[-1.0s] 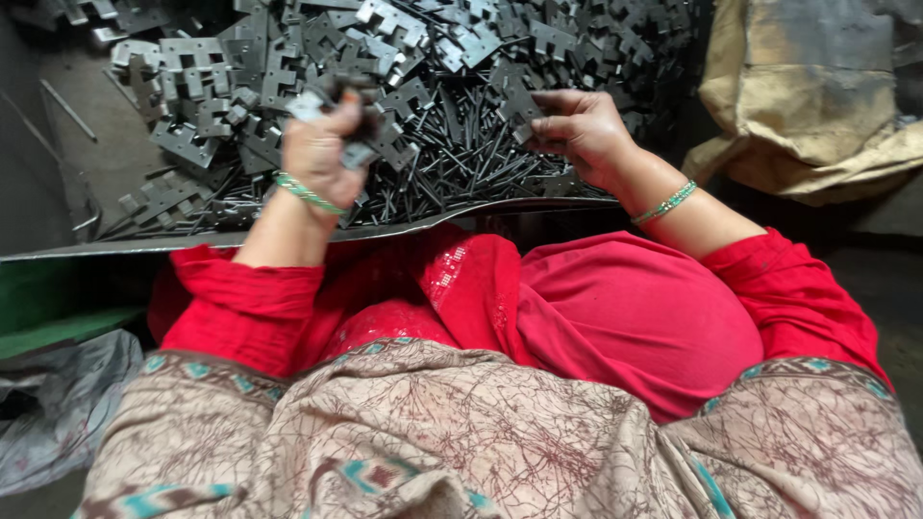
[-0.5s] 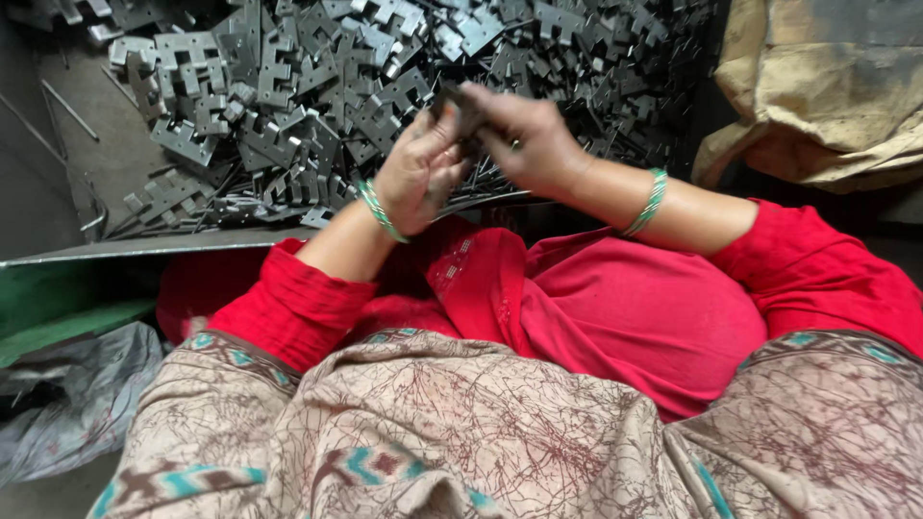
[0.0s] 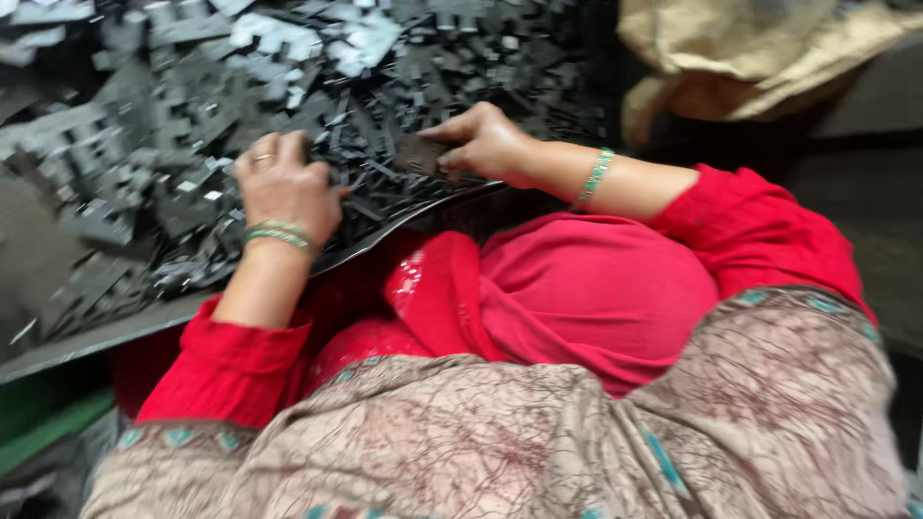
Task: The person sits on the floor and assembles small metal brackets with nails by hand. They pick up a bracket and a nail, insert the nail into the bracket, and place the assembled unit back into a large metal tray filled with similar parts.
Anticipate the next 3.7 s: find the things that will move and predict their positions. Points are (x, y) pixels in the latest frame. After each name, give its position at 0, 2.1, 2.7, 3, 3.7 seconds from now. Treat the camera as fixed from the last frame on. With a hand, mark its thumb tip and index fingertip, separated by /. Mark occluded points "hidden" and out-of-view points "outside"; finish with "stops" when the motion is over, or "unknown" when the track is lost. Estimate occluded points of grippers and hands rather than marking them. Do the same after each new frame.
right hand: (446, 164)/(422, 139) outside (396, 162)/(374, 155) (352, 190)/(333, 182) outside

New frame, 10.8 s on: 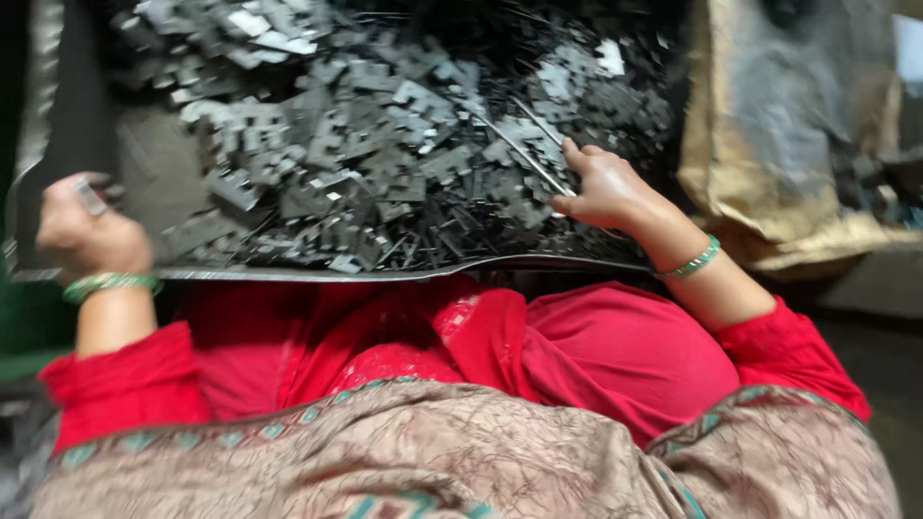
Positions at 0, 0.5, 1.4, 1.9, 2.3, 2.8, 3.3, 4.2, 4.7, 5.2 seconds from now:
bent metal rod: (521, 150) (281, 149) (146, 256) (204, 265) stops
notched metal bracket: (92, 198) (25, 130) outside (35, 196) (330, 147) (412, 150) (409, 198) (510, 192) (544, 167) (539, 187)
notched metal bracket: hidden hidden hidden hidden hidden hidden (547, 158) (517, 188) (549, 165) (545, 185)
left hand: (83, 207)/(99, 188) (26, 123)/(36, 118) outside (50, 184)/(46, 177) (332, 148)/(344, 141) (439, 148)/(445, 149) (434, 184)/(440, 173) (433, 217)/(423, 173) (367, 200)/(370, 186) (429, 193)/(434, 178)
right hand: (554, 203)/(567, 135) (375, 184)/(350, 124) (225, 270)/(186, 227) (522, 126)/(507, 73) (549, 160)/(542, 123) (527, 209)/(503, 147) (547, 155)/(546, 137) (537, 206)/(517, 166) (561, 183)/(549, 147) (560, 198)/(550, 162)

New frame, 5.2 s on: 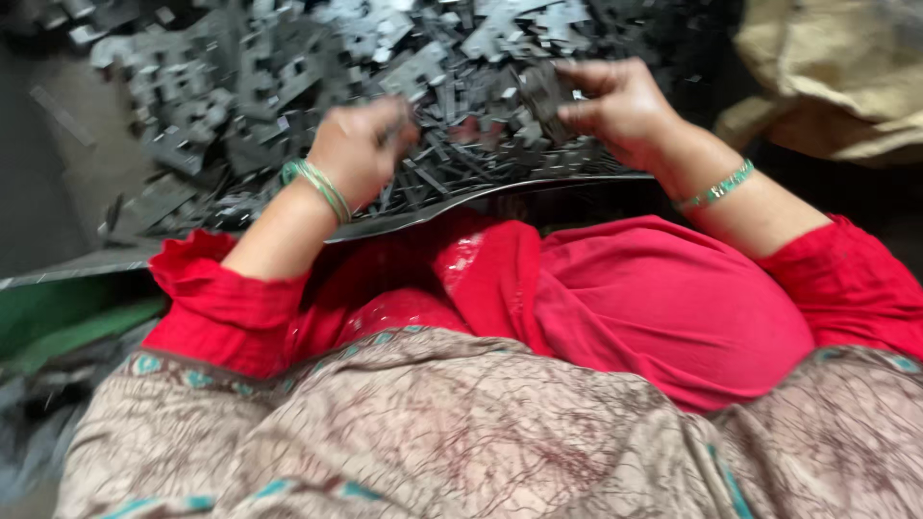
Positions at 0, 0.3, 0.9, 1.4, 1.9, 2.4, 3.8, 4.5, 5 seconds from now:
notched metal bracket: hidden hidden (417, 143) (313, 135) (455, 161) (427, 123) (520, 77) hidden hidden
notched metal bracket: hidden hidden hidden (486, 103) (485, 105) (454, 124) (530, 72) hidden hidden
left hand: (402, 129)/(406, 109) (394, 194)/(396, 196) (444, 170)/(432, 149) (318, 96)/(323, 90) (428, 121)/(460, 112) (382, 78)/(445, 86) (376, 125)/(363, 98) (359, 123)/(350, 109) (302, 57)/(337, 58)
right hand: (571, 112)/(558, 66) (679, 61)/(682, 6) (501, 130)/(461, 91) (496, 116)/(478, 100) (504, 127)/(487, 99) (471, 174)/(439, 145) (542, 90)/(531, 43) unknown

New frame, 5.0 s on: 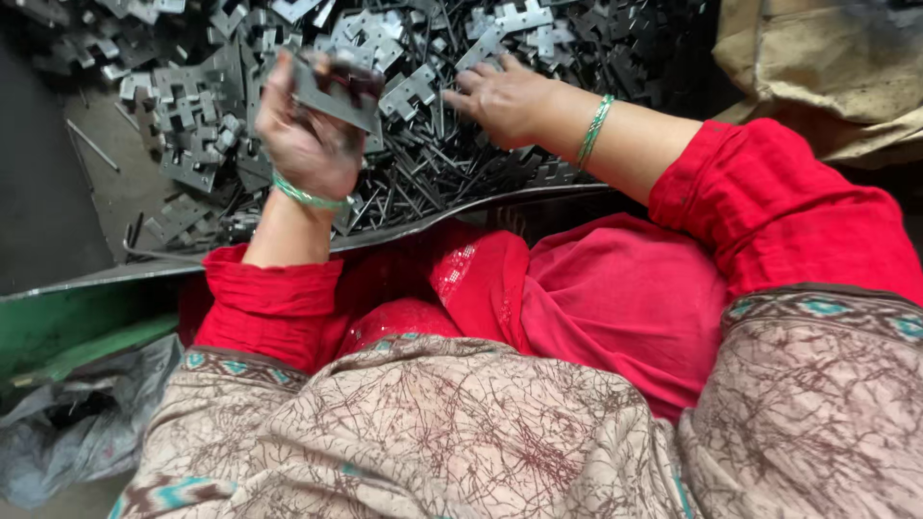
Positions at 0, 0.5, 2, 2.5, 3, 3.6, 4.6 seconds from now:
notched metal bracket: (335, 95) (448, 170) hidden hidden hidden hidden hidden
notched metal bracket: hidden hidden hidden (313, 109) (420, 122) (390, 116) (428, 122)
left hand: (297, 69)/(331, 69) (437, 167)/(444, 165) (348, 179)/(343, 164) (324, 84)/(305, 61) (440, 133)/(420, 123) (401, 98)/(402, 107) (448, 119)/(442, 113)
right hand: (496, 123)/(448, 90) (516, 73)/(514, 52) unknown

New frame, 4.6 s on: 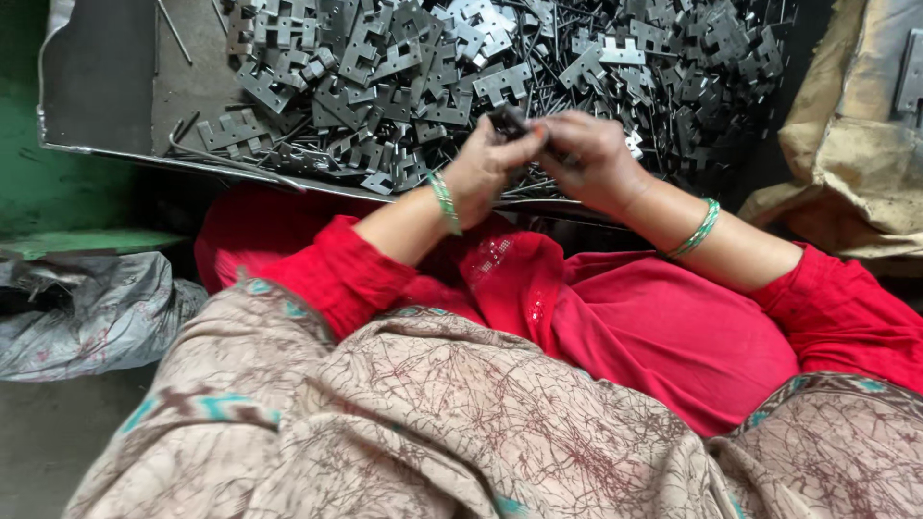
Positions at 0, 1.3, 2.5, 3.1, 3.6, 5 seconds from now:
notched metal bracket: (513, 125) (560, 140) hidden hidden hidden hidden
notched metal bracket: (545, 141) (572, 137) hidden hidden hidden hidden
notched metal bracket: hidden hidden (448, 185) (445, 168) (427, 147) (559, 135)
notched metal bracket: hidden hidden hidden hidden (636, 92) (570, 131)
left hand: (537, 128)/(526, 121) (455, 151)/(448, 130) (446, 183)/(460, 170) (454, 166)/(461, 160) (445, 123)/(457, 112) (416, 137)/(416, 130)
right hand: (538, 156)/(530, 131) (580, 152)/(575, 141) (644, 108)/(654, 102) (606, 93)/(611, 82) (641, 86)/(638, 57) (584, 147)/(566, 111)

